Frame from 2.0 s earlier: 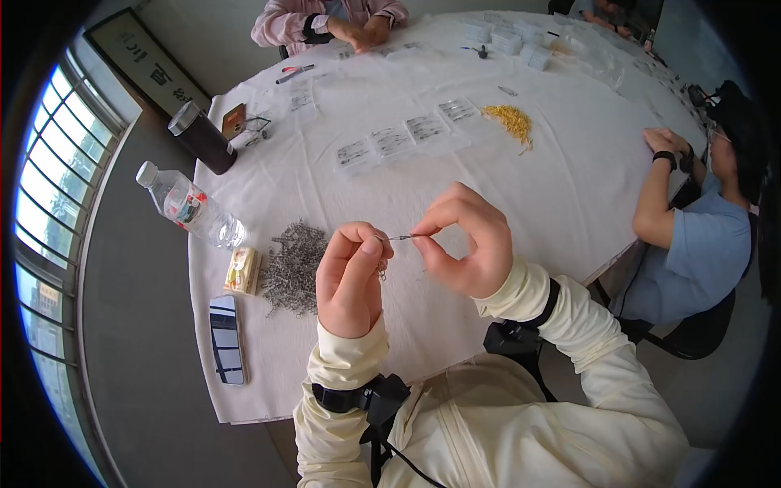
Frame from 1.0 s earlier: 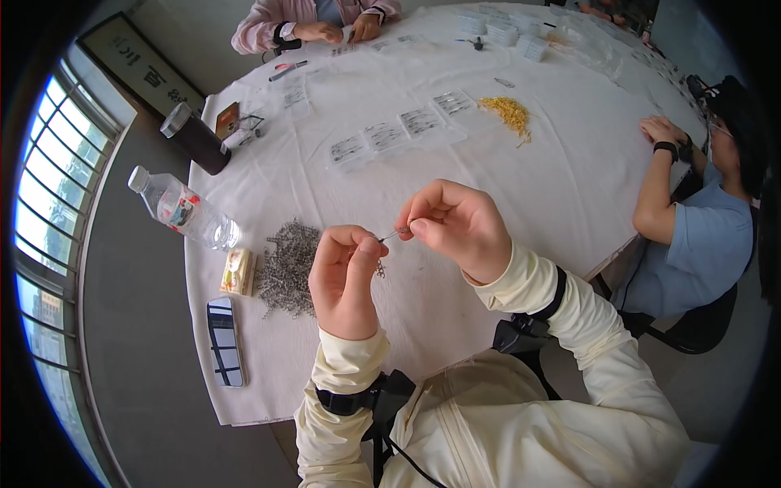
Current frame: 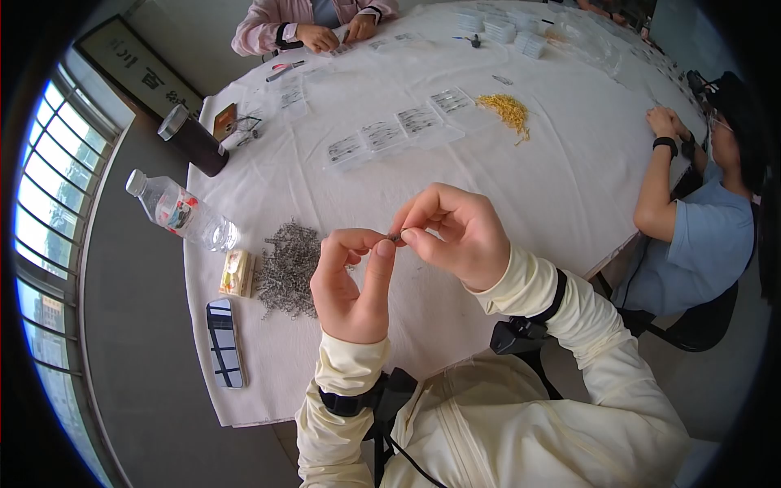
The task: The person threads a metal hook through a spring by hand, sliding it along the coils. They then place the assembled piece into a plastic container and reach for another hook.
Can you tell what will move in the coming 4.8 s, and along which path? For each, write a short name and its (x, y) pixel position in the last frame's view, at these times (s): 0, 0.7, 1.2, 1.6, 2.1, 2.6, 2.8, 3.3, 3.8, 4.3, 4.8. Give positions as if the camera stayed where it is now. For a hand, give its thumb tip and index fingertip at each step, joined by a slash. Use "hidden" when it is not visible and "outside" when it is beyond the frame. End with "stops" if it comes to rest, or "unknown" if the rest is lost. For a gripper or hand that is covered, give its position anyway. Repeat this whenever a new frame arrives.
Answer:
left hand: (381, 245)/(378, 244) (387, 246)/(381, 246) (388, 247)/(379, 244) (392, 250)/(385, 245) (392, 250)/(391, 245) (378, 243)/(381, 239) (376, 244)/(378, 240) (386, 245)/(379, 244) (391, 244)/(390, 242) (374, 239)/(373, 234) (365, 241)/(369, 231)
right hand: (411, 237)/(409, 231) (413, 239)/(419, 233) (412, 237)/(407, 234) (409, 243)/(411, 233) (407, 251)/(402, 232) (408, 249)/(397, 235) (411, 244)/(401, 234) (415, 237)/(419, 236) (416, 238)/(408, 226) (415, 236)/(402, 212) (404, 251)/(399, 241)

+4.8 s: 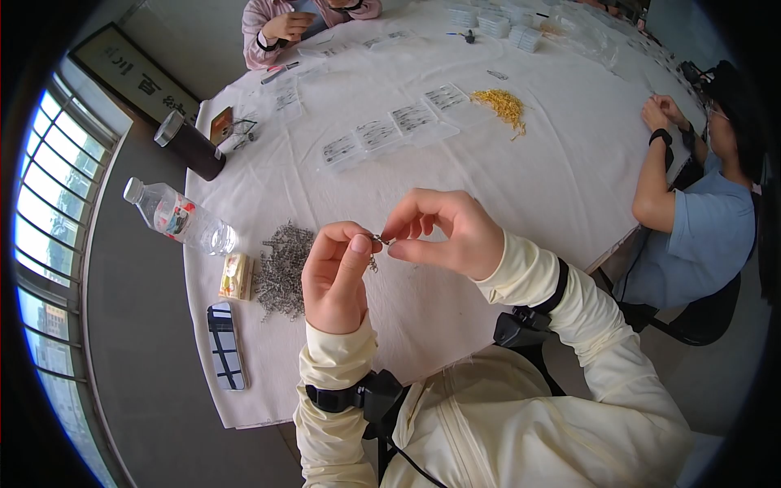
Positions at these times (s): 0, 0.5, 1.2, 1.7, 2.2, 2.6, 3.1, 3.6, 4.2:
metal hook and coil spring assembly: (379, 243) (385, 238) (383, 240) (386, 240) (388, 235) (393, 233) (388, 238) stops
left hand: (358, 242)/(362, 232) (371, 240)/(371, 235) (373, 242)/(370, 242) (372, 243)/(372, 239) (379, 241)/(378, 234) (384, 241)/(384, 235) (382, 247)/(377, 243) stops
right hand: (398, 251)/(392, 241) (403, 239)/(411, 231) (408, 238)/(419, 231) (402, 247)/(397, 237) (406, 236)/(405, 227) (412, 231)/(410, 221) (413, 236)/(407, 234) (415, 240)/(408, 236) (416, 230)/(412, 228)

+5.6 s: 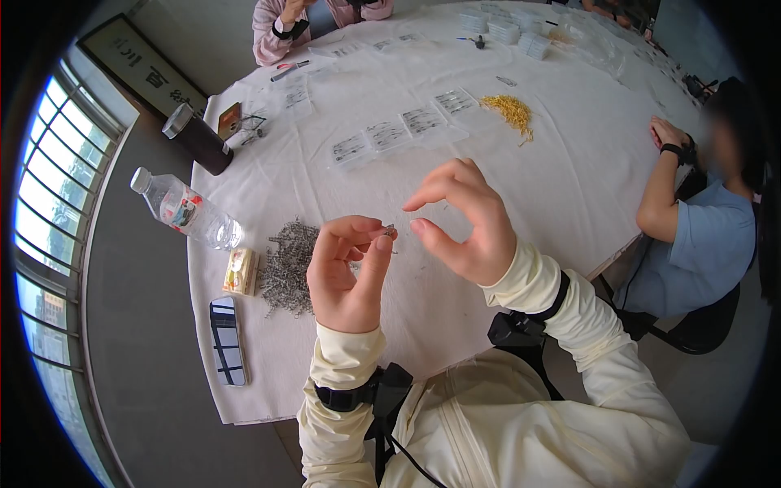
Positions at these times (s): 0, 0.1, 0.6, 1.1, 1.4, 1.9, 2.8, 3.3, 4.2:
metal hook and coil spring assembly: (390, 233) (392, 233) (385, 231) (389, 231) (389, 231) (391, 230) (408, 236) (415, 235) (425, 263)
left hand: (382, 240)/(373, 225) (385, 239)/(376, 227) (381, 238)/(364, 230) (385, 237)/(368, 230) (384, 236)/(368, 230) (380, 235)/(365, 226) (401, 243)/(386, 232) (392, 240)/(399, 229) (400, 257)/(399, 256)
right hand: (423, 222)/(420, 215) (415, 231)/(412, 221) (415, 232)/(412, 226) (414, 241)/(411, 240) (415, 245)/(414, 243) (418, 238)/(420, 230) (427, 228)/(430, 223) (429, 222)/(434, 219) (439, 245)/(441, 241)

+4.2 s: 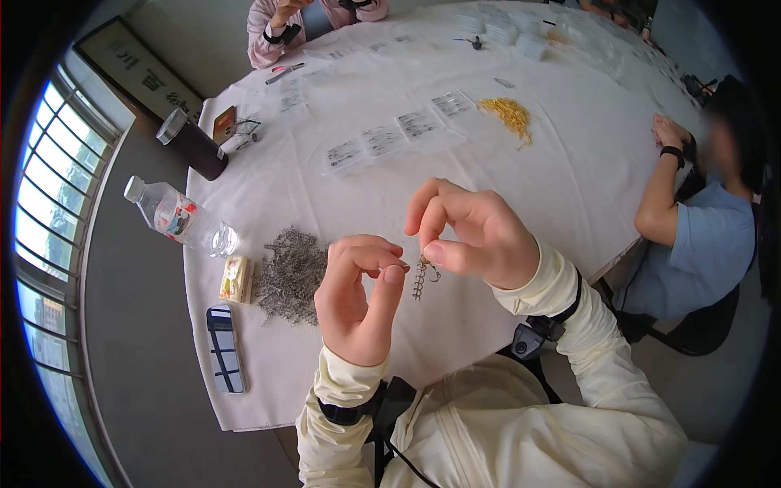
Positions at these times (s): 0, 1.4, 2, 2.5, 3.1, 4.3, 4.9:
metal hook and coil spring assembly: (421, 276) (399, 255) (404, 259) (407, 268) (407, 252) (415, 240) (409, 252)
left hand: (395, 270)/(394, 268) (394, 264)/(392, 257) (403, 268)/(389, 262) (397, 274)/(391, 270) (402, 271)/(399, 265) (403, 256)/(406, 249) (383, 274)/(378, 268)
right hand: (435, 257)/(437, 253) (416, 264)/(416, 255) (424, 259)/(411, 240) (429, 269)/(421, 255) (432, 244)/(436, 237) (427, 221)/(419, 222) (421, 228)/(417, 223)

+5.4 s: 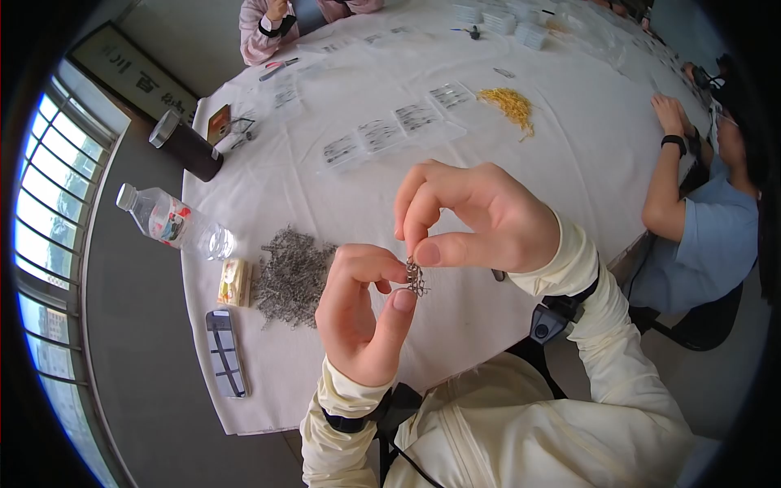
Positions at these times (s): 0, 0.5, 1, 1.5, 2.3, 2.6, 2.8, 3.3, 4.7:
metal hook and coil spring assembly: (415, 277) (401, 267) (398, 263) (412, 262) (420, 266) (415, 260) (418, 244) (425, 230) (581, 139)
left hand: (407, 294)/(401, 274) (401, 282)/(386, 273) (388, 274)/(388, 265) (397, 269)/(395, 267) (392, 257)/(384, 247) (389, 256)/(371, 242) (357, 247)/(347, 227) (355, 249)/(347, 232) (372, 254)/(366, 235)
right hand: (423, 260)/(418, 251) (418, 270)/(421, 259) (417, 260)/(410, 249) (422, 245)/(421, 236) (423, 245)/(419, 237) (421, 243)/(421, 235) (424, 230)/(426, 224) (429, 207)/(436, 203) (582, 121)/(578, 120)

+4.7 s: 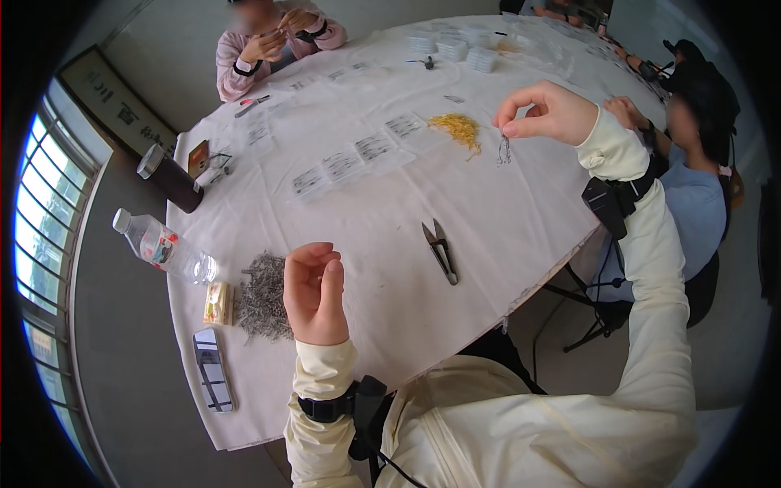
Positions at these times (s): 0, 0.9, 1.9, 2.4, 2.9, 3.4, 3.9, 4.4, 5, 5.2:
metal hook and coil spring assembly: (504, 149) (496, 150) (518, 162) (563, 160) stops
small clear plastic box of hooks: (307, 182) (307, 182) (307, 182) (307, 182) (307, 182) (307, 182) (307, 182) (314, 189) (322, 198) (320, 204)
left hand: (333, 262)/(328, 248) (350, 264)/(346, 254) (352, 265)/(349, 254) (353, 266)/(351, 255) (360, 268)/(358, 258) (369, 274)/(365, 261) (322, 198)/(324, 168) (326, 189)/(327, 179) (324, 214)/(313, 191) (330, 217)/(311, 201)
right hand: (506, 133)/(505, 133) (511, 130)/(506, 132) (530, 146)/(525, 148) (562, 147)/(560, 143) (460, 144)/(460, 138) (370, 192)/(353, 167) (427, 167)/(415, 145) (433, 174)/(439, 161) (356, 187)/(357, 155) (334, 169)/(346, 162)

